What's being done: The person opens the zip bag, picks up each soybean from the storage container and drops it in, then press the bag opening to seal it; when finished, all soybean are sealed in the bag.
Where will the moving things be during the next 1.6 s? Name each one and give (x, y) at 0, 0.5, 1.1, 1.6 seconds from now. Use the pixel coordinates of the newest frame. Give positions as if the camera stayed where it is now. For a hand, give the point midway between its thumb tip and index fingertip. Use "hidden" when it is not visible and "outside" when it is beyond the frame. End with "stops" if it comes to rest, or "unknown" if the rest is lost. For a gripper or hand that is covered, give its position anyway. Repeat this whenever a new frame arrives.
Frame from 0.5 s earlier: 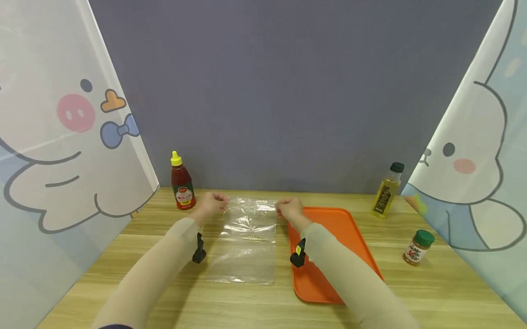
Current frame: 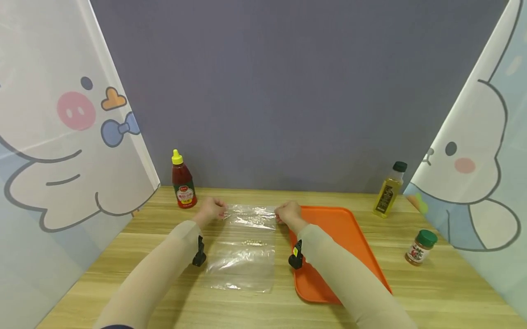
right hand: (275, 216) (273, 220) (268, 222) (268, 224)

